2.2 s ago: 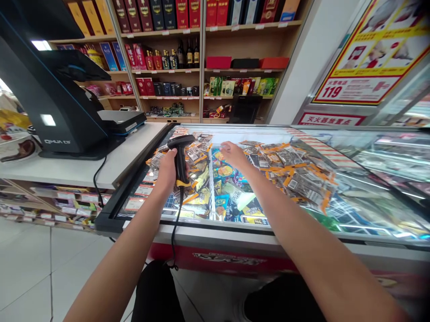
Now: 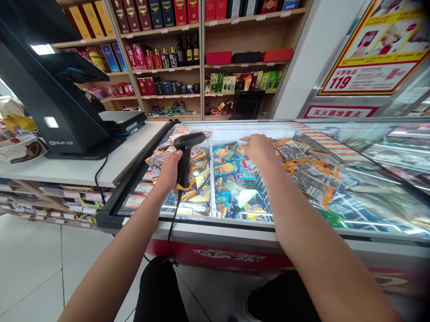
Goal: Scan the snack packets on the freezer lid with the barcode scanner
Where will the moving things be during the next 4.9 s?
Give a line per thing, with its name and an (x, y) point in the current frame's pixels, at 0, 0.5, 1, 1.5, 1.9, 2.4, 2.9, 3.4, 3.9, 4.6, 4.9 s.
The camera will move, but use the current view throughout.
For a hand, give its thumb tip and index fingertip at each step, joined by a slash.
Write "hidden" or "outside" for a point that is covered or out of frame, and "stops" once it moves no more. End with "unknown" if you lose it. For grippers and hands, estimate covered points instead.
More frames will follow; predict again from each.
black handheld barcode scanner: (185, 154) (178, 150) (183, 153) (187, 157) (176, 150) (169, 148) (177, 150) (183, 153) (168, 147) (183, 155) (192, 163)
orange-edged clear snack packet: hidden (194, 158) (211, 148) (211, 149) hidden hidden hidden hidden hidden hidden hidden
orange-edged clear snack packet: hidden hidden hidden hidden hidden hidden hidden hidden hidden (203, 150) (217, 141)
left hand: (183, 150)/(188, 159) (175, 143)/(183, 153) (182, 148)/(189, 157) (185, 151)/(192, 158) (171, 145)/(183, 153) (158, 139)/(177, 149) (173, 145)/(184, 154) (181, 148)/(190, 156) (160, 140)/(177, 148) (181, 149)/(190, 157) (194, 159)/(191, 171)
right hand: (245, 145)/(245, 144) (194, 155)/(194, 155) (210, 157)/(211, 156) (209, 158)/(210, 156) (234, 152)/(237, 148) (177, 190)/(186, 186) (210, 145)/(222, 142) (209, 144)/(219, 142) (233, 141)/(241, 136) (204, 145)/(209, 143) (221, 135)/(226, 136)

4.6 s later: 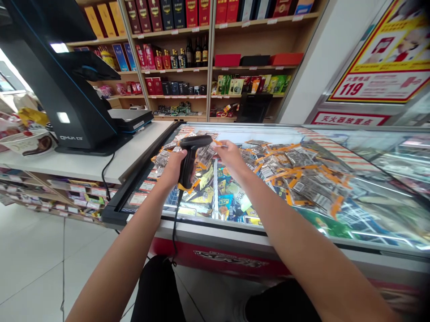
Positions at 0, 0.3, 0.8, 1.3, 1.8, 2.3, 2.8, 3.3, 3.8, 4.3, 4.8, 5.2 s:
black handheld barcode scanner: (190, 156) (199, 164) (181, 149) (177, 148) (186, 152) (198, 165) (197, 162) (173, 146) (176, 147) (176, 146) (191, 157) (174, 147)
orange-edged clear snack packet: (210, 152) (224, 143) (240, 151) (235, 157) hidden hidden hidden hidden hidden hidden hidden hidden
orange-edged clear snack packet: hidden hidden hidden hidden (211, 144) (222, 136) (221, 137) hidden hidden hidden hidden hidden
orange-edged clear snack packet: hidden hidden hidden hidden hidden hidden hidden hidden (194, 175) (203, 156) (216, 147) (223, 164)
left hand: (189, 149)/(196, 158) (201, 160)/(197, 172) (175, 142)/(187, 153) (170, 140)/(185, 147) (181, 145)/(191, 157) (201, 161)/(196, 171) (198, 157)/(197, 168) (166, 139)/(181, 149) (168, 139)/(182, 148) (171, 140)/(183, 150) (190, 151)/(195, 160) (169, 141)/(181, 151)
right hand: (211, 147)/(215, 145) (228, 137)/(233, 139) (241, 144)/(249, 135) unknown

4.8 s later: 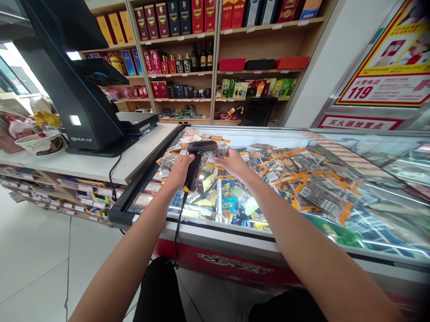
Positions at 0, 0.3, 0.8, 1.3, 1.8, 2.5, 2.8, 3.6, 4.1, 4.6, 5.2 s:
black handheld barcode scanner: (196, 159) (180, 149) (173, 148) (185, 152) (204, 154) (192, 153) (190, 152) (168, 140) (176, 145) (186, 151) (173, 143)
orange-edged clear snack packet: (220, 150) (228, 167) (224, 169) stops
orange-edged clear snack packet: hidden hidden hidden (195, 152) (227, 141) (221, 144) (221, 145) hidden hidden hidden hidden
orange-edged clear snack packet: hidden hidden hidden hidden hidden hidden hidden (186, 172) (211, 144) (218, 136) (225, 145)
left hand: (195, 153)/(200, 163) (175, 144)/(186, 153) (166, 142)/(181, 149) (180, 146)/(188, 157) (202, 149)/(208, 157) (189, 149)/(197, 157) (187, 148)/(193, 158) (158, 132)/(176, 139) (171, 138)/(184, 148) (183, 146)/(192, 156) (167, 137)/(181, 144)
right hand: (212, 159)/(217, 153) (234, 158)/(247, 142) (193, 157)/(193, 153) (191, 153)/(192, 154) (228, 148)/(231, 147) (222, 149)/(226, 147) (226, 148)/(229, 144) (180, 175)/(182, 177) (219, 146)/(224, 147) (224, 147)/(230, 145) (236, 143)/(239, 144)

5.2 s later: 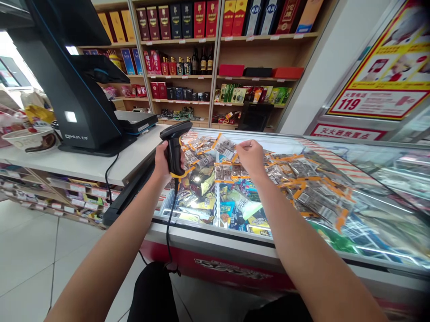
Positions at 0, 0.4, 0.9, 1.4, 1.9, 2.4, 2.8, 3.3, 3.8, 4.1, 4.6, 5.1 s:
black handheld barcode scanner: (175, 145) (168, 141) (170, 142) (178, 147) (188, 155) (162, 139) (161, 139) (188, 154) (194, 162) (173, 144) (162, 141) (167, 142)
orange-edged clear snack packet: hidden hidden (191, 171) (209, 152) (219, 147) hidden hidden hidden hidden hidden hidden hidden
orange-edged clear snack packet: hidden hidden hidden hidden hidden hidden (182, 177) (212, 151) (220, 144) (228, 149) hidden hidden
left hand: (169, 139)/(183, 146) (161, 133)/(177, 142) (161, 132)/(178, 142) (173, 137)/(184, 150) (186, 148)/(195, 156) (153, 132)/(171, 139) (153, 132)/(171, 139) (183, 146)/(191, 158) (192, 155)/(196, 169) (167, 137)/(183, 145) (152, 132)/(170, 140) (156, 135)/(174, 140)
right hand: (237, 147)/(240, 148) (203, 160)/(205, 150) (193, 174)/(194, 171) (204, 160)/(211, 157) (214, 153)/(222, 152) (217, 154)/(223, 144) (177, 183)/(178, 173) (208, 160)/(219, 155) (214, 154)/(225, 150) (238, 151)/(237, 143) (182, 166)/(181, 165) (182, 170)/(184, 164)

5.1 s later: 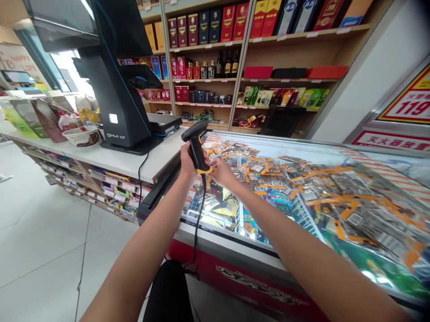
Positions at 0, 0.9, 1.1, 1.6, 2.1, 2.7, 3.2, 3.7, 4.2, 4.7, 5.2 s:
black handheld barcode scanner: (196, 145) (220, 162) (208, 150) (198, 145) (203, 149) (223, 166) (191, 142) (194, 145) (213, 154) (211, 154) (209, 152)
orange-edged clear snack packet: (210, 166) (248, 144) (258, 145) hidden hidden hidden hidden hidden hidden hidden hidden
orange-edged clear snack packet: hidden hidden hidden hidden (217, 157) (244, 152) hidden hidden hidden hidden hidden
orange-edged clear snack packet: hidden hidden hidden hidden hidden hidden hidden hidden (237, 149) (238, 146) (246, 154)
left hand: (186, 138)/(203, 144) (219, 154)/(222, 169) (203, 142)/(214, 154) (191, 138)/(205, 145) (199, 141)/(211, 151) (224, 159)/(225, 172) (184, 136)/(200, 143) (187, 137)/(199, 145) (209, 145)/(217, 159) (206, 144)/(215, 156) (205, 141)/(214, 154)
right hand: (206, 173)/(209, 168) (236, 156)/(248, 142) (259, 156)/(257, 150) (229, 156)/(228, 154) (220, 162)/(219, 161) (246, 154)/(245, 153) (255, 153)/(262, 149) (204, 163)/(203, 158) (234, 156)/(243, 151) (237, 157)/(244, 150) (247, 153)/(248, 149)

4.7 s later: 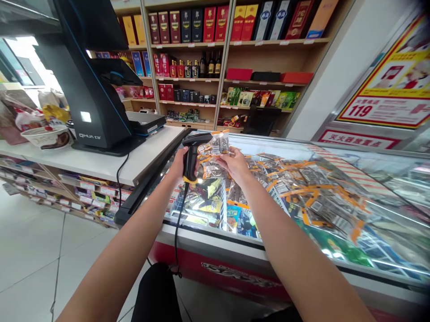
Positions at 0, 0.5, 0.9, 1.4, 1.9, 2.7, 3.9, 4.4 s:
black handheld barcode scanner: (193, 153) (191, 151) (194, 153) (195, 152) (198, 154) (203, 159) (192, 150) (201, 159)
orange-edged clear snack packet: (220, 145) (227, 152) hidden hidden hidden hidden hidden hidden
left hand: (188, 143)/(197, 155) (187, 140)/(197, 153) (190, 144)/(198, 156) (190, 143)/(197, 156) (193, 144)/(202, 157) (201, 150)/(208, 162) (186, 142)/(197, 151) (199, 149)/(207, 162)
right hand: (219, 155)/(226, 148) (229, 151)/(229, 147) (217, 170)/(222, 163) (247, 172)/(248, 173) unknown

